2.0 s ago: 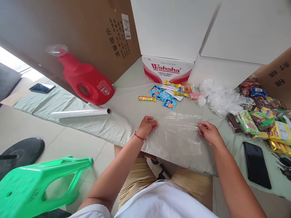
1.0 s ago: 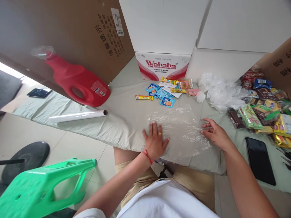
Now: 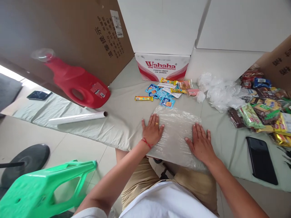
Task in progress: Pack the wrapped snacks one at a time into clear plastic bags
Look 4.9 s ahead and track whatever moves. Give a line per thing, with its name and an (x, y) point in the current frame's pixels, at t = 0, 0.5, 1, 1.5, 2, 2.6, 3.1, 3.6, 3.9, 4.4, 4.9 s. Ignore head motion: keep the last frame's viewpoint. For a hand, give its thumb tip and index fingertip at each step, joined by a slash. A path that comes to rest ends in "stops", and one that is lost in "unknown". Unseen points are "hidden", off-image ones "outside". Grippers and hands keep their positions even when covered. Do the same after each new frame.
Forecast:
yellow wrapped snack bar: (179, 91) (179, 91) (179, 91) (179, 91) (178, 86) (142, 93) (178, 120) (173, 125) (172, 124) (176, 123) (171, 124)
yellow wrapped snack bar: (144, 99) (144, 99) (144, 99) (144, 99) (144, 99) (142, 97) (177, 124) (173, 129) (173, 129) (176, 126) (171, 127)
left hand: (163, 125)/(159, 116) (168, 120)/(169, 113) (166, 123)/(163, 114) (165, 123)/(163, 114) (164, 123)/(163, 114) (164, 122)/(162, 114) (160, 121)/(162, 114) (161, 120)/(161, 114) unknown
right hand: (187, 139)/(192, 125) (174, 145)/(170, 131) (180, 133)/(176, 123) (197, 102)/(196, 101) (177, 89)/(179, 88) (147, 99)/(149, 96) (177, 127)/(181, 127) (176, 127)/(173, 123) (174, 131)/(170, 121) (177, 129)/(176, 122) (171, 131)/(169, 123)

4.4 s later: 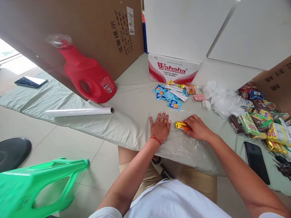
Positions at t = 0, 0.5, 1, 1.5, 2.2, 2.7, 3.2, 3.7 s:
clear plastic wrap sheet: (184, 138) (182, 138) (182, 138) (181, 137) (180, 138) (181, 138) (177, 138) (175, 138)
yellow wrapped snack bar: (183, 128) (178, 128) (180, 132) stops
yellow wrapped snack bar: (176, 85) (176, 85) (176, 85) (174, 84) (178, 119) (176, 121) (179, 122) (179, 122)
right hand: (185, 131)/(183, 124) (178, 132)/(177, 124) (182, 101)/(181, 102) (172, 83)/(175, 84) (178, 120)/(179, 122) (179, 121)/(174, 118) (183, 136)/(178, 134) (182, 168)/(176, 155)

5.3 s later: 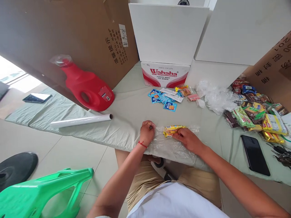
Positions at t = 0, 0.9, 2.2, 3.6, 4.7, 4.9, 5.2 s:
clear plastic wrap sheet: (174, 138) (174, 140) (178, 147) (173, 147) (179, 146) (179, 147) (178, 148)
yellow wrapped snack bar: hidden (175, 131) (178, 146) (174, 146) hidden hidden hidden
yellow wrapped snack bar: hidden (173, 134) (178, 150) (172, 151) hidden hidden hidden
yellow wrapped snack bar: hidden (175, 128) (178, 141) (175, 140) hidden hidden hidden
left hand: (150, 130)/(154, 128) (156, 133)/(159, 131) (172, 155)/(178, 148) (159, 148)/(158, 147) (179, 157)/(181, 146) (182, 159)/(182, 148) (178, 152)/(182, 148)

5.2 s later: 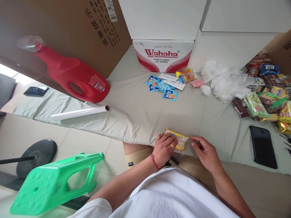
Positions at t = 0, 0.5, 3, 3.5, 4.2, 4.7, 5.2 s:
clear plastic wrap sheet: (177, 140) (174, 135) outside (279, 83) stops
clear plastic wrap sheet: (206, 90) (206, 90) (206, 90) (206, 90) (194, 102) (184, 106) (184, 100)
left hand: (176, 145)/(180, 141) (174, 127)/(172, 131) (145, 128)/(146, 127) (143, 129)/(146, 128) (157, 117)/(158, 119) (181, 109)/(179, 109) (174, 98)/(170, 100)
right hand: (193, 143)/(190, 139) (176, 137)/(175, 129) outside (259, 66)/(260, 66) (195, 98)/(197, 100) (186, 108)/(187, 108) (203, 103)/(203, 106)

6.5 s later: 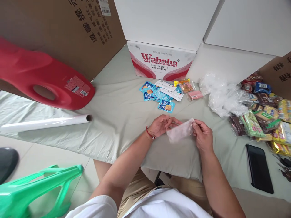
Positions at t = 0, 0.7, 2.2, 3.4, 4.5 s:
clear plastic wrap sheet: (181, 130) (200, 139) (195, 120) (183, 120) (185, 119)
left hand: (171, 116)/(167, 126) (184, 130)/(182, 129) (180, 129)/(175, 129) (171, 118)/(169, 114) (179, 119)/(180, 121)
right hand: (192, 124)/(190, 122) (186, 128)/(186, 126) (191, 124)/(191, 120) (192, 123)/(193, 124) (187, 125)/(187, 125)

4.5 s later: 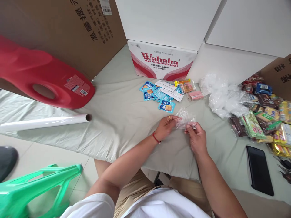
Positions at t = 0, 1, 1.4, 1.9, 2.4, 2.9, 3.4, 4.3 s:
clear plastic wrap sheet: (185, 119) (173, 140) (163, 144) (166, 141) (166, 141) (174, 121) (182, 140) (178, 144)
left hand: (179, 119)/(180, 121) (158, 105)/(155, 107) (163, 106)/(162, 109) (164, 106)/(162, 109) (166, 111)/(164, 114) (170, 133)/(170, 130) (166, 138)/(167, 138) (151, 121)/(152, 124)
right hand: (187, 125)/(187, 126) (183, 179)/(182, 177) (193, 121)/(191, 120) (182, 120)/(184, 118) (188, 117)/(191, 116) (174, 134)/(173, 129) (204, 154)/(204, 147) (205, 129)/(208, 130)

